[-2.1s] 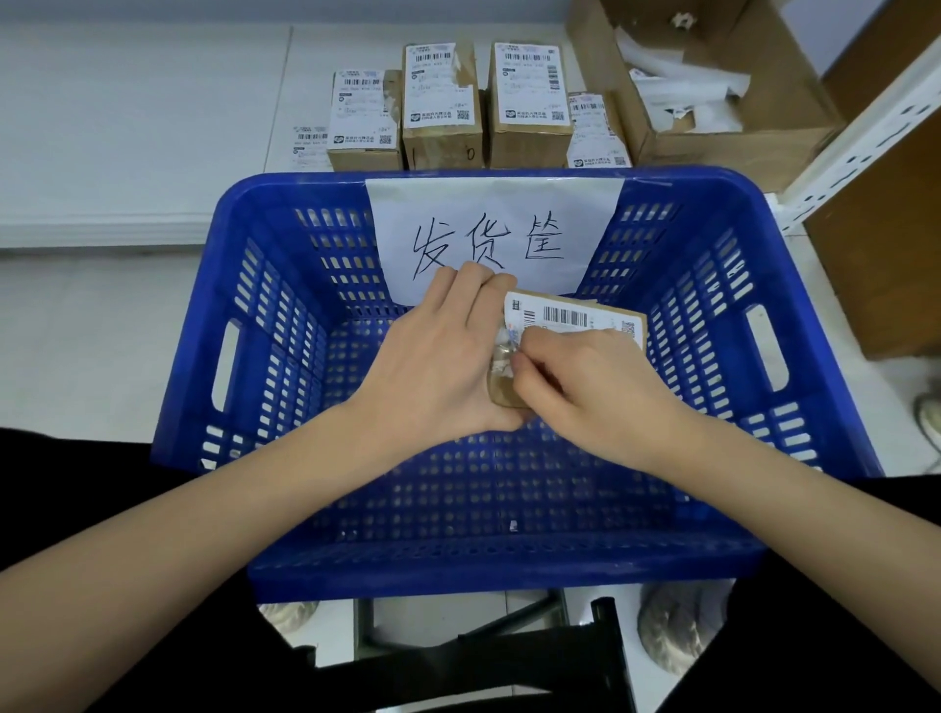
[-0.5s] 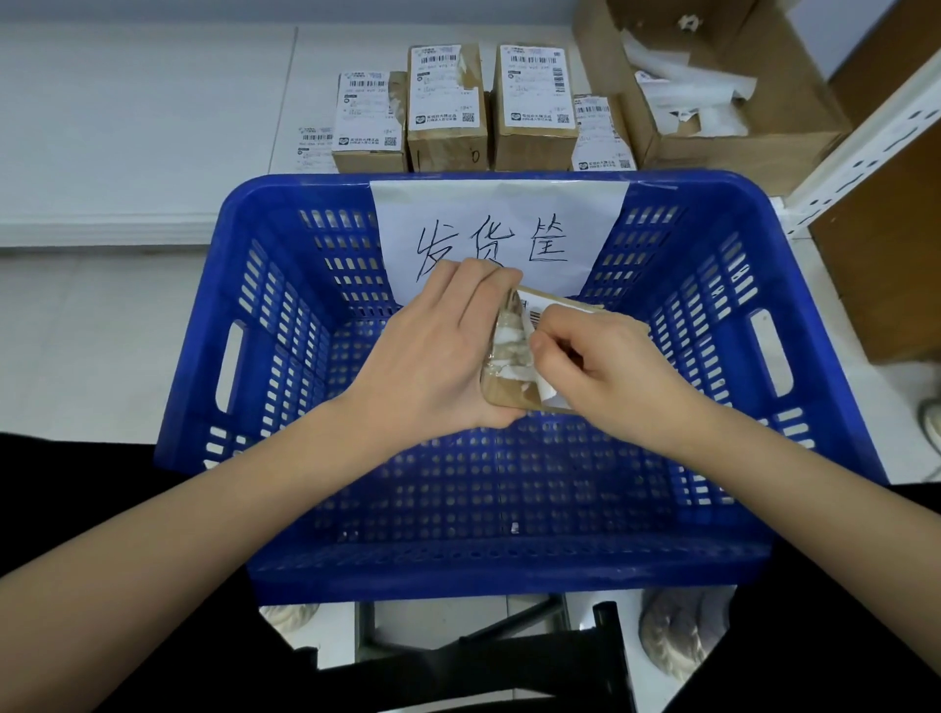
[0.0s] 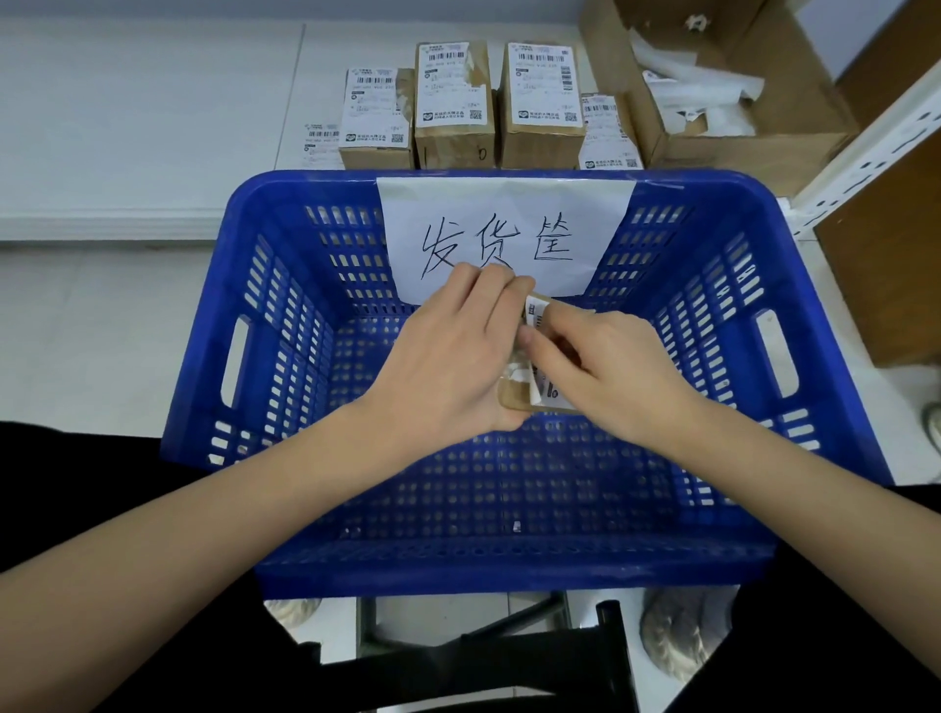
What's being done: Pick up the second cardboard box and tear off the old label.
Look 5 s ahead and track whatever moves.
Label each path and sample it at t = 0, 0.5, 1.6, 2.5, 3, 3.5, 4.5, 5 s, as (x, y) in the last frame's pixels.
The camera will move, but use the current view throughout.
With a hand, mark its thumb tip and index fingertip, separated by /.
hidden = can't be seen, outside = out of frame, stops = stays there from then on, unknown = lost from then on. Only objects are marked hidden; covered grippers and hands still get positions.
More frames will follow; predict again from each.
small cardboard box: (529, 350) (528, 347) (519, 340) (513, 339) (518, 357) (519, 345) (509, 339) (512, 346)
white shipping label: (545, 350) (553, 350) (551, 337) (548, 346) (556, 366) (552, 353) (543, 330) (544, 338)
left hand: (513, 389)/(500, 291) (530, 394)/(506, 289) (515, 397)/(484, 295) (512, 392)/(483, 299) (501, 425)/(480, 319) (507, 410)/(482, 310) (500, 404)/(471, 306) (499, 408)/(477, 310)
right hand: (526, 329)/(557, 361) (541, 321)/(571, 359) (552, 313)/(566, 344) (534, 324)/(511, 301) (536, 335)/(508, 347) (539, 317)/(528, 317) (504, 362)/(505, 351) (513, 350)/(525, 297)

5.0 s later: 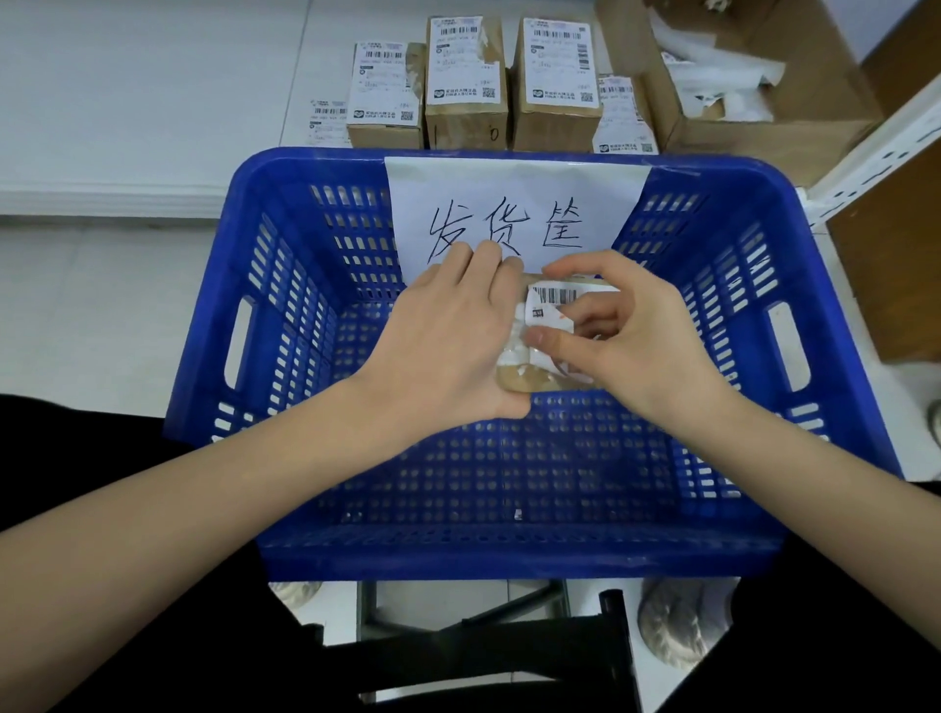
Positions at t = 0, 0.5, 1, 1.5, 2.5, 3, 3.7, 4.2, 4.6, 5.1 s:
small cardboard box: (523, 332) (521, 328) (520, 335) (515, 322) (524, 365) (534, 346) (524, 318) (525, 322) stops
white shipping label: (559, 323) (554, 321) (550, 321) (551, 313) (544, 373) (554, 341) (575, 316) (569, 319) (557, 319) (561, 321)
left hand: (509, 395)/(488, 295) (500, 404)/(480, 290) (499, 411)/(475, 303) (502, 403)/(470, 292) (507, 435)/(477, 319) (529, 395)/(485, 289) (525, 372)/(485, 257) (508, 378)/(483, 261) (501, 379)/(470, 272) (500, 383)/(476, 275)
right hand: (526, 335)/(540, 281) (536, 317)/(552, 329) (525, 329)/(539, 340) (552, 292)/(534, 333) (516, 354)/(530, 365) (527, 334)/(543, 344) (565, 301)/(585, 313) (575, 305)/(584, 317) (549, 304)/(544, 312) (541, 337)/(550, 338)

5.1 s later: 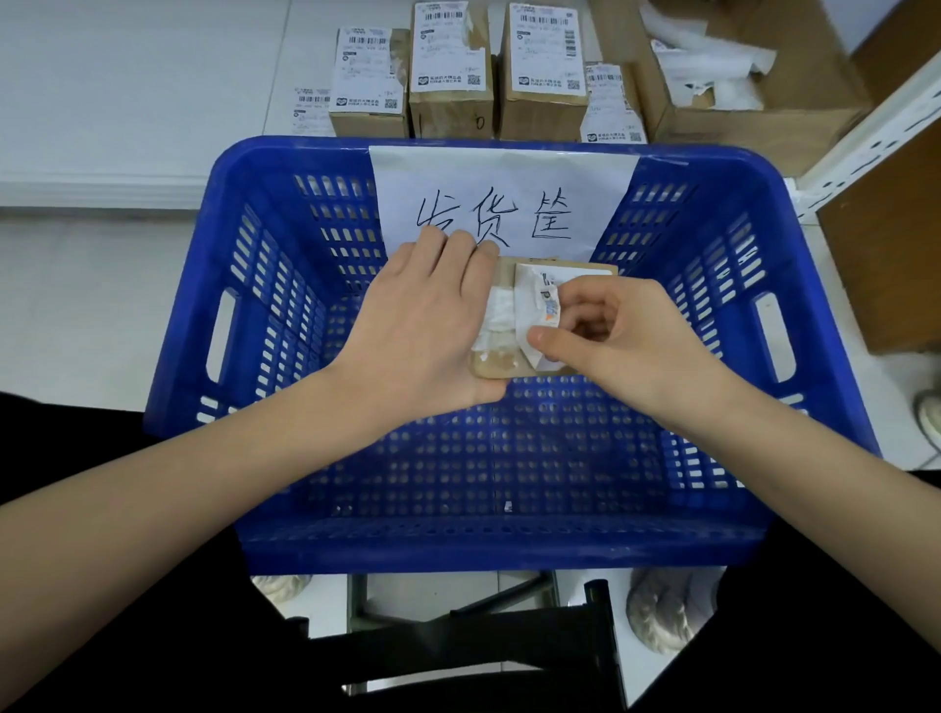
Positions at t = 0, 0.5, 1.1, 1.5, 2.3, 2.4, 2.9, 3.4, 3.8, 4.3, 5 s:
white shipping label: (544, 312) (548, 319) (536, 317) (528, 317) (532, 327) (533, 327) (543, 333) (538, 331) (541, 337) (530, 326) (534, 322)
left hand: (484, 375)/(459, 265) (485, 379)/(468, 270) (473, 378)/(455, 266) (473, 383)/(452, 270) (472, 387)/(457, 277) (474, 386)/(459, 281) (480, 384)/(467, 280) (476, 390)/(459, 280) (477, 385)/(466, 281) (505, 386)/(475, 231) (500, 371)/(464, 258)
right hand: (524, 328)/(532, 329) (541, 332)/(545, 336) (526, 333)/(511, 317) (531, 299)/(505, 332) (504, 325)/(528, 343) (507, 321)/(526, 346) (508, 323)/(534, 346) (518, 300)/(519, 329) (517, 306)/(537, 332) (509, 308)/(521, 321) (525, 306)/(531, 318)

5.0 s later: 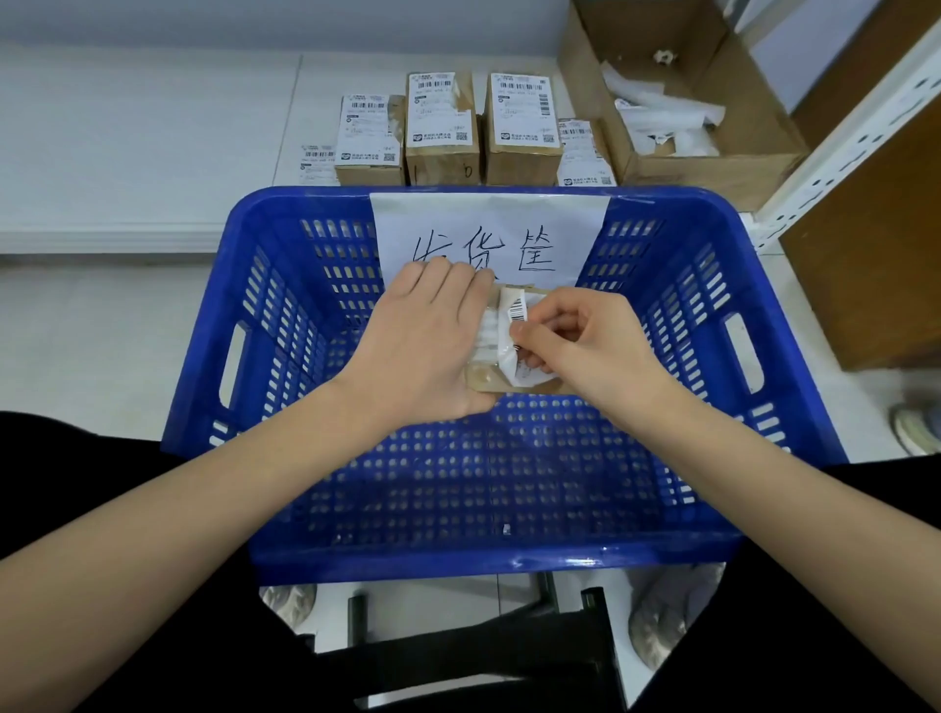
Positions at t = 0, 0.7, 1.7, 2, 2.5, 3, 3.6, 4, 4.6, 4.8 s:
small cardboard box: (485, 335) (486, 334) (473, 317) (465, 313) (466, 313) (471, 317) (475, 321) (479, 318) stops
white shipping label: (520, 338) (524, 328) (517, 304) (510, 300) (512, 295) (517, 307) (516, 312) (520, 304) (524, 297) (520, 291)
left hand: (492, 386)/(457, 286) (482, 386)/(450, 286) (482, 365)/(439, 277) (476, 365)/(432, 277) (485, 365)/(433, 277) (480, 372)/(439, 277) (480, 360)/(452, 279) (493, 367)/(452, 279) (489, 354)/(454, 278) (500, 346)/(459, 270)
right hand: (512, 324)/(518, 335) (531, 323)/(540, 338) (515, 326)/(520, 316) (503, 323)/(512, 311) (499, 325)/(505, 302) (515, 308)/(516, 312) (525, 302)/(534, 323) (569, 339)/(543, 327) (505, 304)/(519, 318) (503, 299)/(513, 310)

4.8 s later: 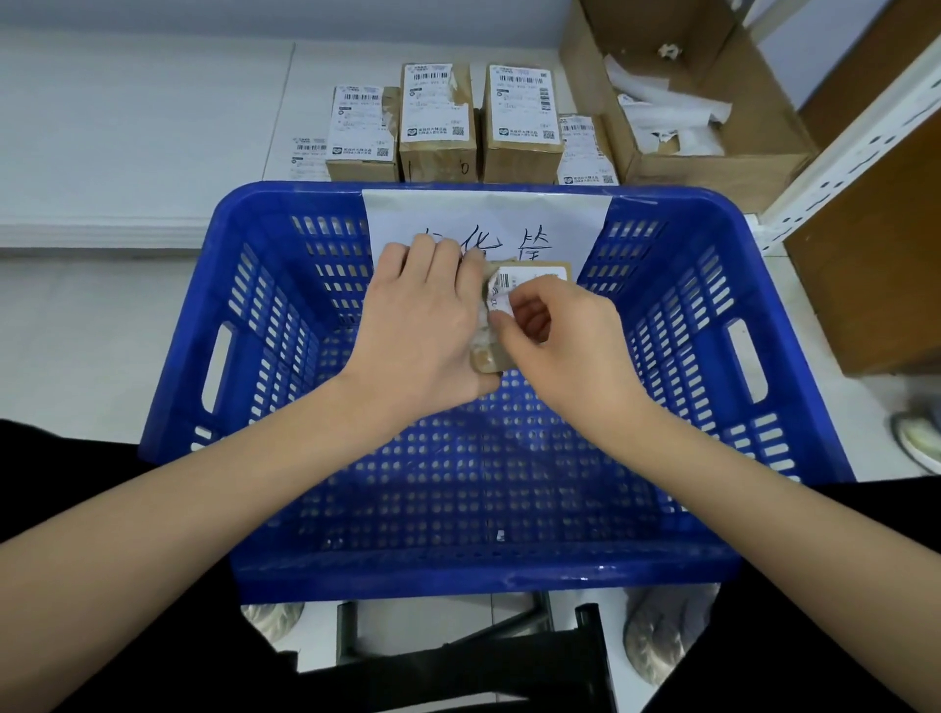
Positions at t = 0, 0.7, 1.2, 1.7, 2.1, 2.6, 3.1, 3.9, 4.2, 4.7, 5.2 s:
small cardboard box: (475, 318) (479, 334) (476, 331) (479, 331) (480, 327) (483, 313) (481, 333) (480, 338) (474, 323) (467, 311) (465, 331)
white shipping label: (516, 297) (514, 330) (509, 324) (517, 320) (532, 318) (549, 299) (535, 319) (548, 330) (535, 309) (527, 296) (518, 317)
left hand: (495, 355)/(453, 273) (490, 383)/(456, 284) (485, 388)/(457, 288) (484, 390)/(460, 291) (511, 380)/(465, 285) (499, 374)/(458, 268) (477, 395)/(443, 293) (474, 402)/(452, 295) (473, 388)/(438, 280) (467, 373)/(430, 265) (466, 405)/(443, 283)
right hand: (498, 305)/(509, 317) (501, 303)/(510, 318) (497, 306)/(509, 310) (503, 313)/(522, 319) (524, 300)/(537, 307) (553, 276)/(567, 282) (538, 298)/(550, 306) (542, 298)/(544, 290) (528, 291)/(541, 262) (534, 318)/(527, 329) (541, 291)/(524, 320)

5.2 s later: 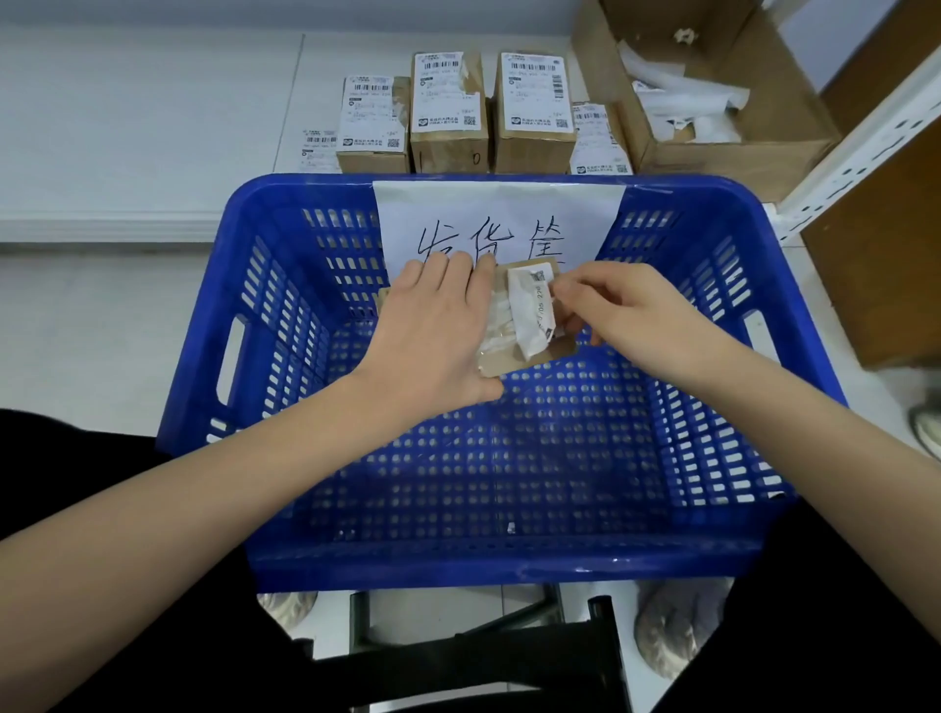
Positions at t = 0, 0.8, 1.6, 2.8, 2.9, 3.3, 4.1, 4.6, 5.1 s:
small cardboard box: (478, 323) (468, 329) (465, 342) (477, 340) (476, 337) (469, 336) (481, 358) (474, 345) (472, 337)
white shipping label: (532, 309) (524, 314) (523, 322) (533, 318) (531, 316) (524, 314) (538, 353) (529, 333) (533, 323)
left hand: (479, 398)/(455, 275) (472, 397)/(444, 282) (479, 413)/(453, 307) (493, 413)/(461, 304) (492, 408)/(462, 296) (484, 406)/(456, 295) (487, 433)/(465, 323) (483, 419)/(458, 311) (474, 394)/(456, 283)
right hand: (555, 282)/(538, 312) (538, 311)/(541, 314) (560, 366)/(553, 357) (521, 312)/(538, 332) (521, 312)/(540, 327) (508, 341)/(526, 335) (524, 315)/(536, 334) (513, 331)/(535, 349) (524, 316)/(538, 334)

